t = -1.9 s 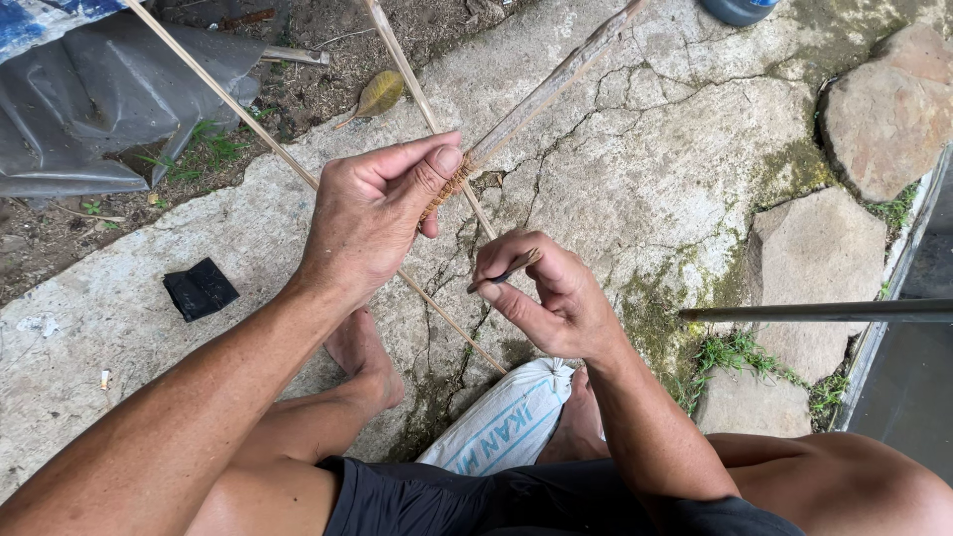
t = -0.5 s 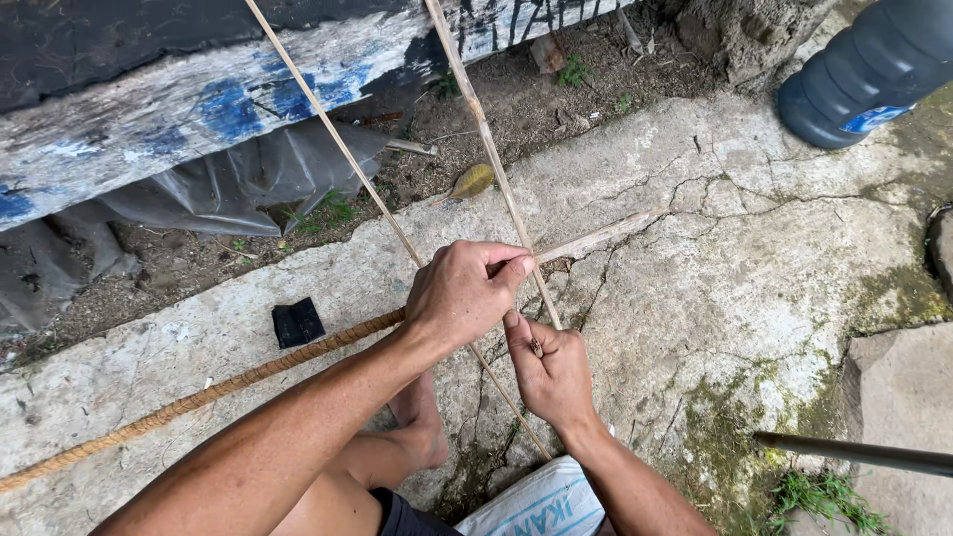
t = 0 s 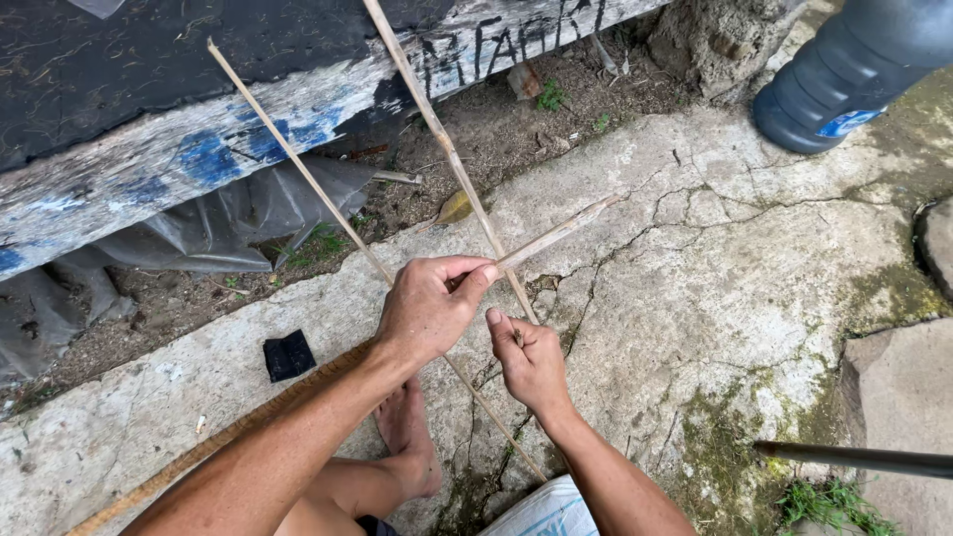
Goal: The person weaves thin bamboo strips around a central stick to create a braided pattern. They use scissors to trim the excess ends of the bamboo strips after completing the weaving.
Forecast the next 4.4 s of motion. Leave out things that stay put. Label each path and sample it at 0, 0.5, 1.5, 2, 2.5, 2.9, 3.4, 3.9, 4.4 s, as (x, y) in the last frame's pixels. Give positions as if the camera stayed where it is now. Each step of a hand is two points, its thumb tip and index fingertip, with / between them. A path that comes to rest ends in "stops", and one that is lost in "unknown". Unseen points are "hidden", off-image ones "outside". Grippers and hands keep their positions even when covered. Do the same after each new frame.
bamboo stick wrapped in brown fiber: (340, 365) (469, 184) (382, 283) hidden hidden hidden (488, 310) (466, 258) (450, 253)
black-handled scissors: hidden hidden hidden hidden hidden outside outside (492, 74) (549, 178)
small stick spool of black thread: (518, 339) (584, 229) (368, 255) hidden hidden hidden (440, 293) (470, 227) (469, 232)
left hand: (493, 272)/(493, 266) (464, 199)/(460, 225) (382, 283)/(377, 288) (399, 301)/(395, 304) (402, 313)/(398, 316) (411, 312)/(409, 314) (441, 304)/(438, 304) (456, 270)/(457, 263) (463, 260)/(459, 263)
right hand: (492, 316)/(500, 361) (595, 216)/(568, 183) (435, 27)/(429, 40) outside outside outside (455, 6)/outside (501, 79)/(495, 56) (546, 192)/(539, 185)

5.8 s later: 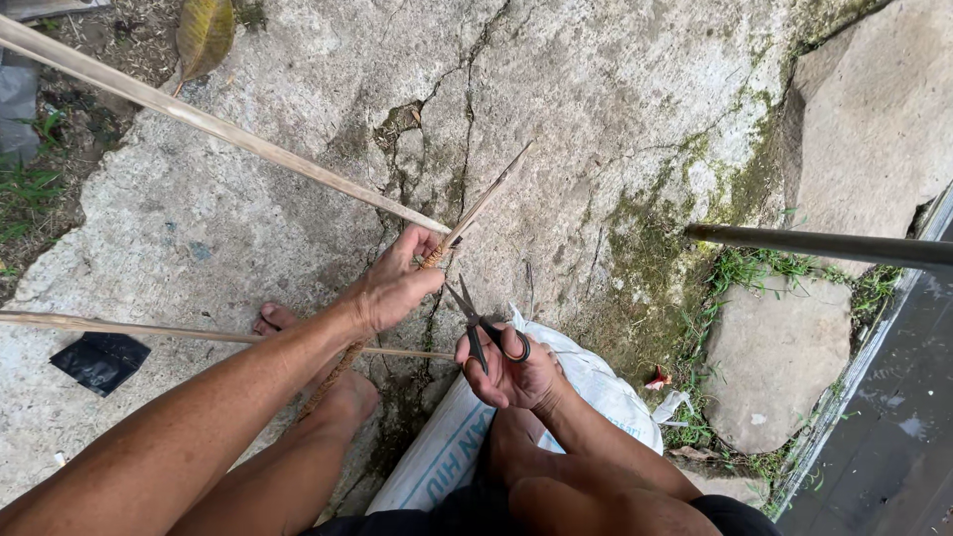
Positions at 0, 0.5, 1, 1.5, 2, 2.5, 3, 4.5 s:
bamboo stick wrapped in brown fiber: (435, 258) (437, 255) (435, 256) (435, 260) (423, 280) (317, 340) (133, 512) outside
black-handled scissors: (476, 322) (460, 292) (459, 293) (456, 295) (467, 287) (508, 276) (650, 285) (494, 229)
small stick spool of black thread: (456, 241) (456, 242) (455, 243) (453, 248) (462, 252) (472, 256) stops
left hand: (440, 286)/(438, 252) (427, 268)/(423, 246) (428, 266)/(425, 247) (426, 269)/(424, 245) (429, 271)/(444, 248) (411, 234)/(426, 211) (472, 290)/(491, 158) (293, 263)/(283, 239)
right hand: (519, 331)/(465, 356) (494, 288)/(446, 322) (487, 297)/(445, 318) (488, 296)/(450, 327) (503, 296)/(453, 315) (473, 302)/(505, 232) (536, 344)/(746, 198) (494, 338)/(545, 228)

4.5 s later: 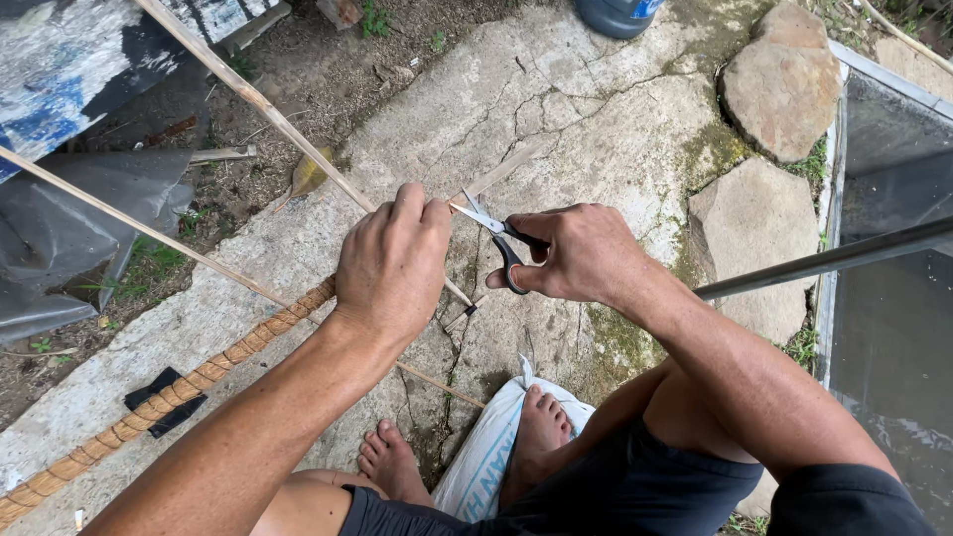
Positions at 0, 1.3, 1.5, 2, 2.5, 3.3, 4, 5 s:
bamboo stick wrapped in brown fiber: (268, 331) (283, 311) (286, 247) (565, 133) (574, 178) (531, 225) (540, 224) (537, 229)
black-handled scissors: (499, 231) (504, 251) (506, 268) (534, 276) (519, 299) (513, 307) stops
left hand: (425, 228)/(425, 216) (457, 299)/(453, 294) (478, 312)/(470, 306) (521, 321)/(513, 277) (478, 317)/(474, 328) (451, 313)/(454, 303) (458, 325)/(454, 307) (456, 321)/(446, 301)
right hand: (504, 282)/(520, 234) (507, 290)/(506, 263) (497, 295)/(493, 276) (508, 292)/(508, 276) (492, 308)/(500, 294) (507, 344)/(517, 292) (509, 336)/(515, 296) (508, 348)/(517, 297)

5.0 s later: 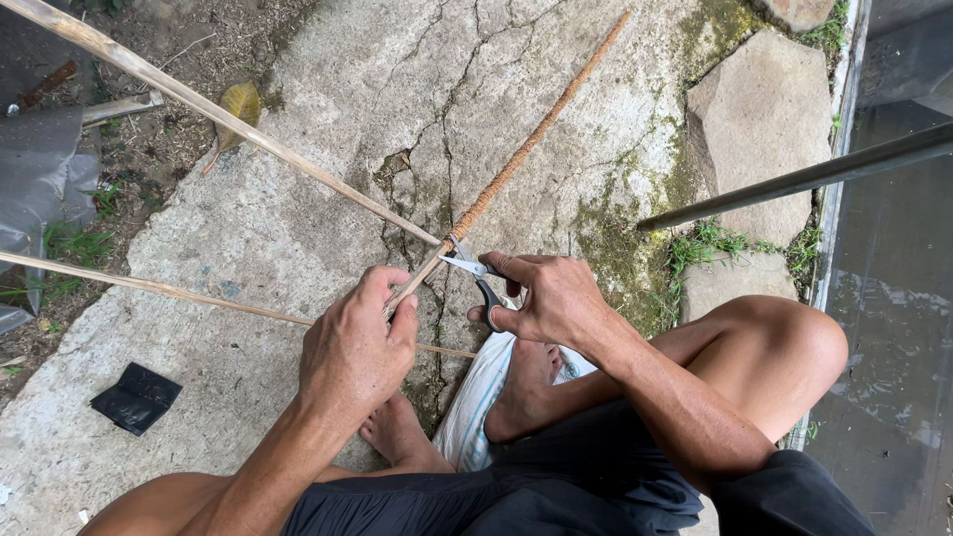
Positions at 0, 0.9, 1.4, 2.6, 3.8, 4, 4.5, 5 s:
black-handled scissors: (481, 271) (475, 274) (488, 249) (511, 226) (523, 216) (527, 216) (531, 212) (526, 223)
left hand: (413, 301)/(399, 274) (414, 303)/(402, 283) (405, 299)/(395, 278) (415, 311)/(421, 280) (420, 308)/(425, 281) (420, 310)/(425, 283) (412, 315)/(423, 287) (410, 307)/(412, 277)
right hand: (481, 320)/(488, 256) (487, 307)/(485, 262) (477, 297)/(498, 243) (510, 263)/(518, 226) (512, 264)/(537, 218) (514, 266)/(538, 216) (526, 252)/(537, 218) (523, 258)/(528, 227)

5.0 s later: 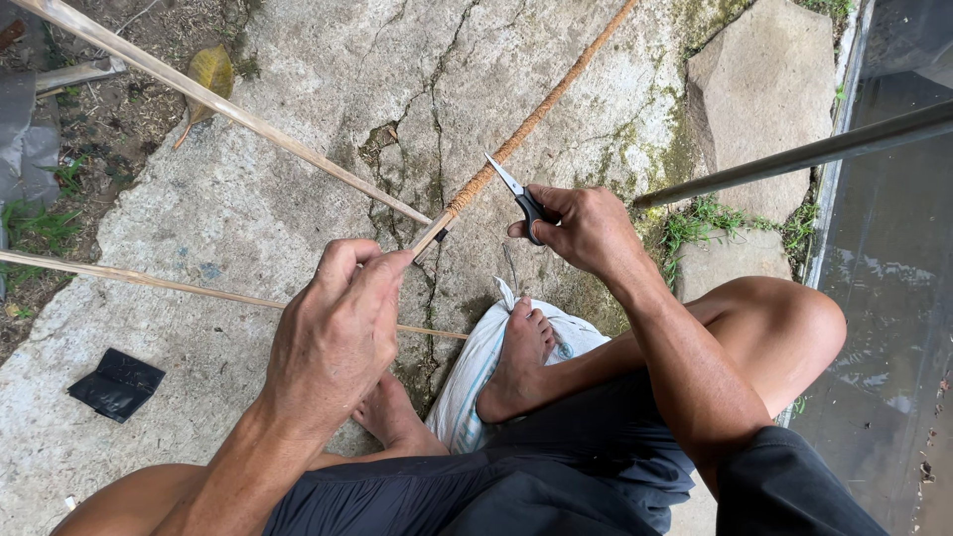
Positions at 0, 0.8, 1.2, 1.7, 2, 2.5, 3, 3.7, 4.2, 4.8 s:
black-handled scissors: (523, 197) (516, 203) (526, 196) (515, 207) (515, 208) (523, 202) (535, 199) (555, 200) (552, 202) (553, 217)
left hand: (401, 288)/(402, 256) (390, 292)/(402, 262) (390, 293)/(405, 265) (400, 300)/(410, 271) (406, 302)/(413, 275) (407, 303)/(414, 286) (422, 314)/(420, 315) (433, 321)/(436, 308) (436, 333)/(435, 316) (436, 338)/(431, 329)
right hand: (518, 233)/(524, 200) (506, 253)/(526, 202) (519, 243)/(534, 201) (521, 243)/(517, 203) (506, 256)/(525, 201) (513, 253)/(534, 197) (539, 247)/(546, 200) (569, 250)/(563, 205) (563, 252)/(555, 199) (565, 276)/(554, 218)

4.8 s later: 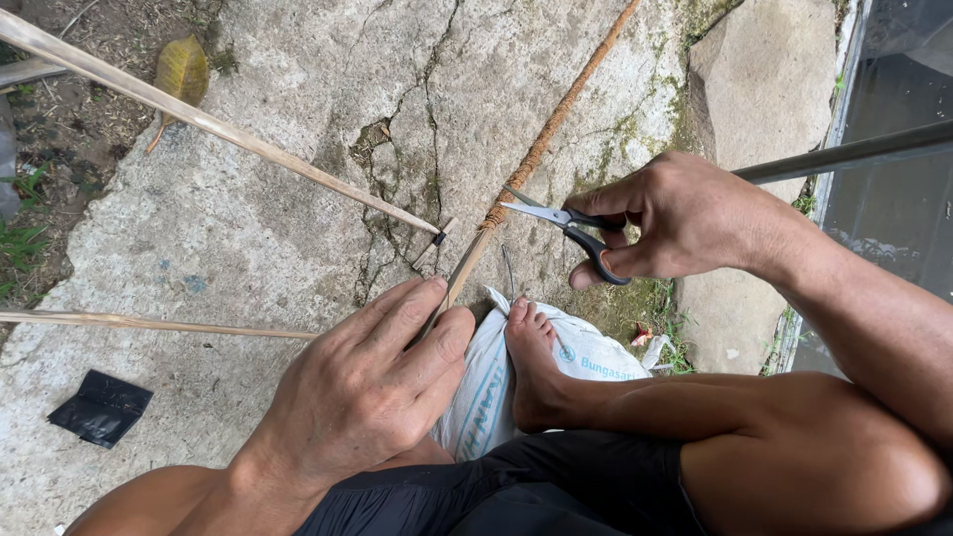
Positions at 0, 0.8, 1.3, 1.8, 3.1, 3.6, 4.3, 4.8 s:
bamboo stick wrapped in brown fiber: (533, 155) (536, 159) (533, 158) (526, 159) (494, 154) (487, 150) (472, 149) (462, 151)
black-handled scissors: (566, 219) (558, 214) (563, 197) (552, 197) (540, 175) (515, 182) (538, 156) (512, 172)
left hand: (456, 358)/(450, 349) (455, 354)/(452, 345) (452, 353)/(447, 337) (440, 357)/(437, 340) (374, 308)/(382, 283) (371, 298)/(373, 274) (355, 280)/(347, 254) (354, 277)/(339, 256)
right hand: (581, 281)/(566, 218) (572, 273)/(560, 214) (576, 253)/(569, 207) (563, 249)/(555, 199) (542, 241)/(551, 173) (525, 234)/(527, 179) (535, 221)/(549, 164) (510, 236)/(529, 168)

